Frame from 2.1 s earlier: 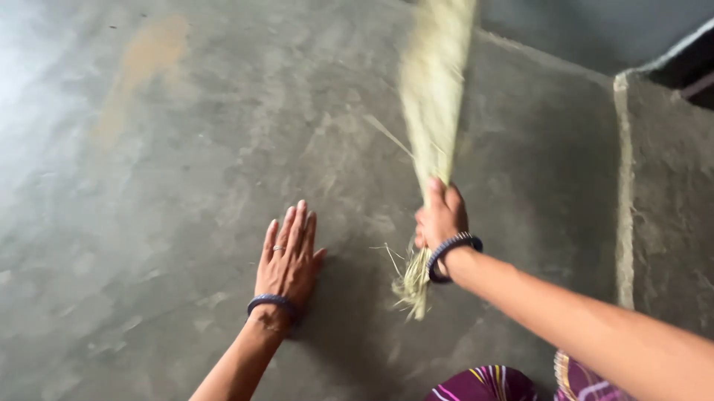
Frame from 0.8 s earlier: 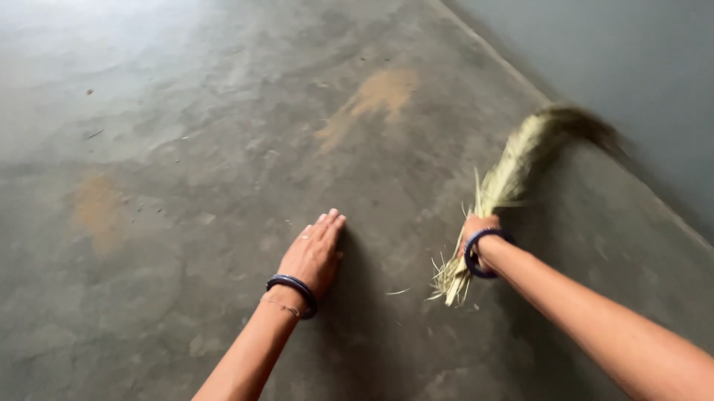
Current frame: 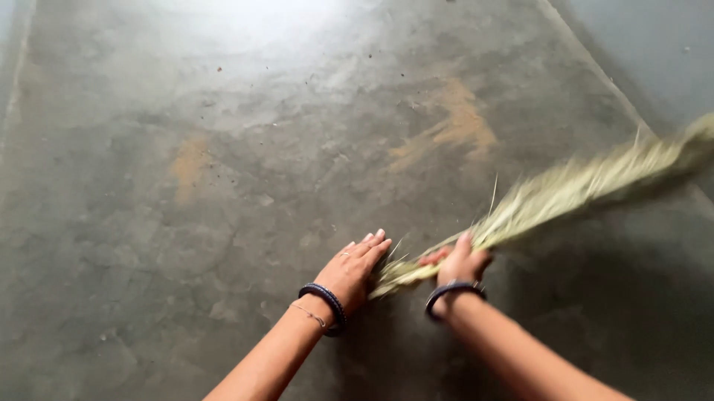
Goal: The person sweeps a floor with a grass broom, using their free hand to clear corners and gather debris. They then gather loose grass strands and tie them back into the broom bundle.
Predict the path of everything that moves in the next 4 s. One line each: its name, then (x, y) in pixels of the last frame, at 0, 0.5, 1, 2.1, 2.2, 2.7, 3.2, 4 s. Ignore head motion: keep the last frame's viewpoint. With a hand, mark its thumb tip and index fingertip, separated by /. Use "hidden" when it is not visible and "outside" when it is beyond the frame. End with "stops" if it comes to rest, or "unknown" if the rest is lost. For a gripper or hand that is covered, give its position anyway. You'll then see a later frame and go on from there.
grass broom: (547, 203) (503, 153) (294, 264) (328, 253) (277, 341) (314, 244) (241, 387) outside
left hand: (364, 272)/(384, 239) (380, 283)/(381, 236) (397, 370)/(368, 319) outside outside outside outside outside
right hand: (470, 234)/(458, 245) (499, 216)/(496, 239) (535, 341)/(518, 315) (383, 287)/(399, 315) (352, 370)/(367, 393) (369, 262)/(390, 295) (345, 391)/outside outside

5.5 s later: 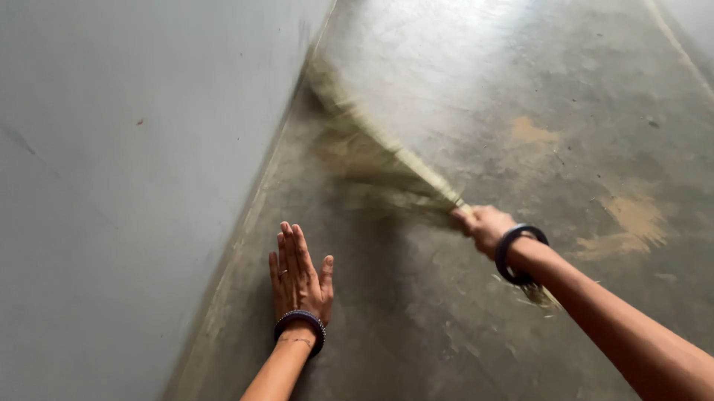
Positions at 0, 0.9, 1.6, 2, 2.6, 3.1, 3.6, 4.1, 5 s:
grass broom: (402, 169) (441, 143) (389, 229) (430, 164) (511, 165) (378, 309) (453, 161) (466, 175) (460, 166)
left hand: (328, 257)/(293, 226) (371, 243)/(338, 202) (369, 247)/(335, 202) (360, 243)/(320, 204) (335, 249)/(291, 222) (336, 233)/(282, 206) (343, 272)/(301, 243) (332, 271)/(287, 245) (331, 275)/(307, 241)
right hand: (451, 217)/(463, 243) (495, 180)/(511, 197) (478, 257)/(492, 248) (460, 197)/(458, 208) (546, 202)/(553, 218) (491, 373)/(484, 374) (481, 194)/(480, 199) (507, 213)/(513, 225) (479, 210)/(468, 222)

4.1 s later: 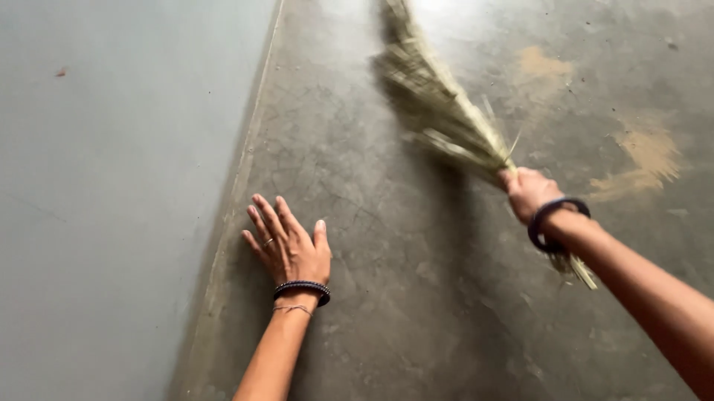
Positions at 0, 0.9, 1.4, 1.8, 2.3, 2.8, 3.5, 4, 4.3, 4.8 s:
grass broom: (463, 128) (456, 117) (461, 123) (376, 184) (431, 147) (476, 133) (444, 130) (379, 161) (474, 115) (444, 155)
left hand: (321, 224)/(275, 197) (320, 229)/(296, 194) (322, 228)/(294, 191) (318, 227)/(295, 186) (318, 224)/(286, 184) (312, 221)/(284, 183) (310, 219)/(287, 179) (306, 218)/(281, 178) (312, 218)/(285, 178) (314, 218)/(285, 179)
right hand: (502, 168)/(509, 181) (473, 163)/(462, 176) (470, 153)/(466, 176) (442, 223)/(444, 230) (461, 194)/(460, 213) (492, 162)/(496, 179) (464, 160)/(462, 183) (433, 202)/(432, 224) (475, 143)/(467, 168) (490, 203)/(490, 223)

